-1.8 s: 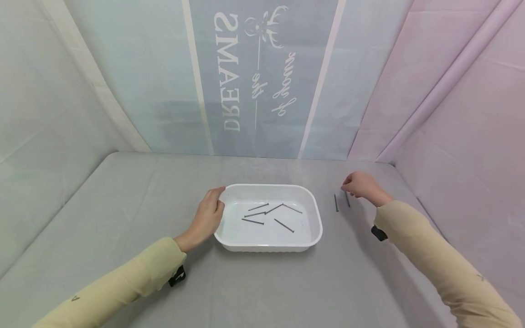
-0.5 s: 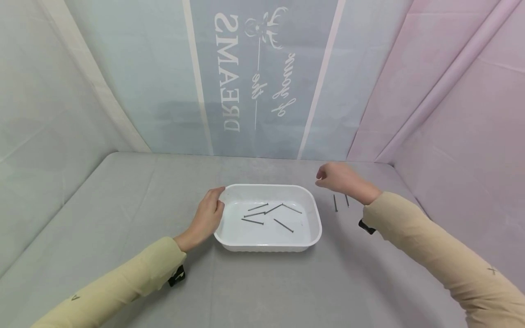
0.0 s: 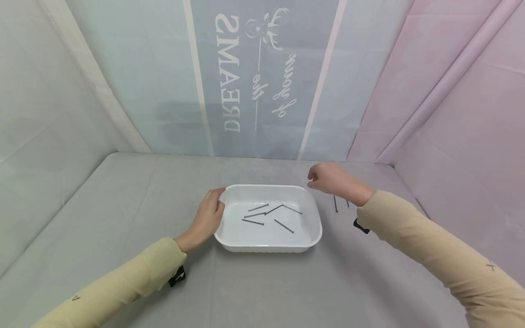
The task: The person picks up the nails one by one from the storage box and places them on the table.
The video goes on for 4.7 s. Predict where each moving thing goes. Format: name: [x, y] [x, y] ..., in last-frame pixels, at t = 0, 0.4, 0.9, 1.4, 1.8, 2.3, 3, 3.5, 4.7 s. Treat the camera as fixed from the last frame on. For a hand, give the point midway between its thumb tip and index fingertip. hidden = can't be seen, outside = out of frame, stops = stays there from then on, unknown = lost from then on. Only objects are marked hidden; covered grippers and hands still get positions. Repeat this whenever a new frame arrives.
right hand: [314, 183] [306, 184] [296, 187] [284, 191] [277, 193] [268, 196] [259, 202] [257, 204] [259, 210]

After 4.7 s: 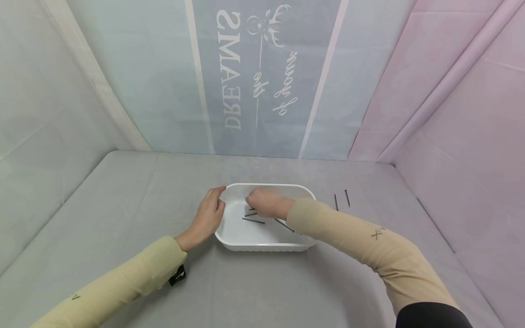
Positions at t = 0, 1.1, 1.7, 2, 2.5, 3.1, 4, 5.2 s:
dark metal nail: [254, 208] [256, 205] [264, 201] [270, 199] [279, 198] [287, 196] [310, 191] [335, 189]
right hand: [258, 208] [260, 207] [268, 205] [274, 203] [282, 200] [293, 198] [314, 194] [340, 191]

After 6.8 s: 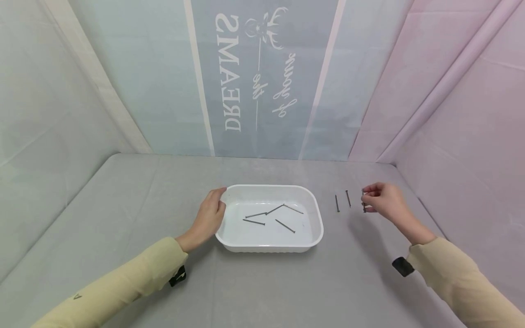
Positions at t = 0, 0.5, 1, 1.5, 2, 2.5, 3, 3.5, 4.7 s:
dark metal nail: [363, 202] [364, 208] [365, 214] [364, 217] [362, 218] stops
right hand: [370, 197] [371, 204] [371, 213] [370, 217] [370, 220] [371, 218] [367, 209] [355, 202] [315, 199]

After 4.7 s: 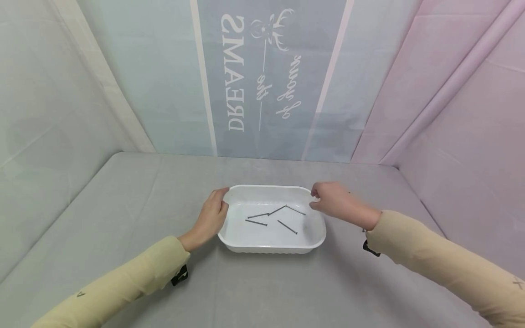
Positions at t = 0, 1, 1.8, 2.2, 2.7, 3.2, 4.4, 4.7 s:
right hand: [317, 202] [288, 204] [271, 207] [264, 210] [260, 213] stops

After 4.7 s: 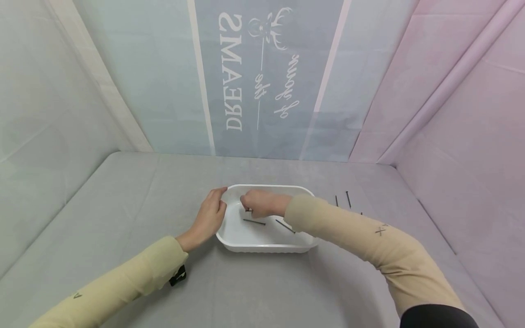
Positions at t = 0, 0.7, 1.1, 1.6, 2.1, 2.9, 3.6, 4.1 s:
dark metal nail: [252, 210] [258, 201] [265, 198] [278, 196] [293, 191] [315, 190] [333, 195] [341, 204]
right hand: [254, 213] [260, 204] [269, 200] [282, 197] [297, 194] [319, 192] [339, 197] [347, 208]

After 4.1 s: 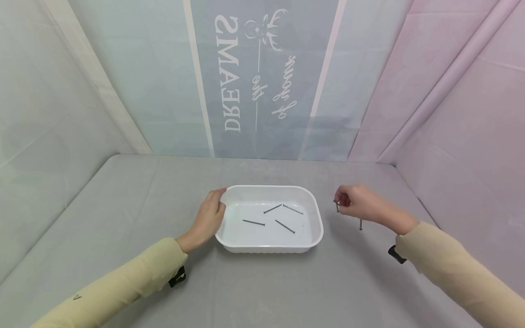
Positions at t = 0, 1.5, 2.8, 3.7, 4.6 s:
dark metal nail: [339, 203] [341, 224] hidden hidden hidden
right hand: [345, 207] [349, 228] [315, 202] stops

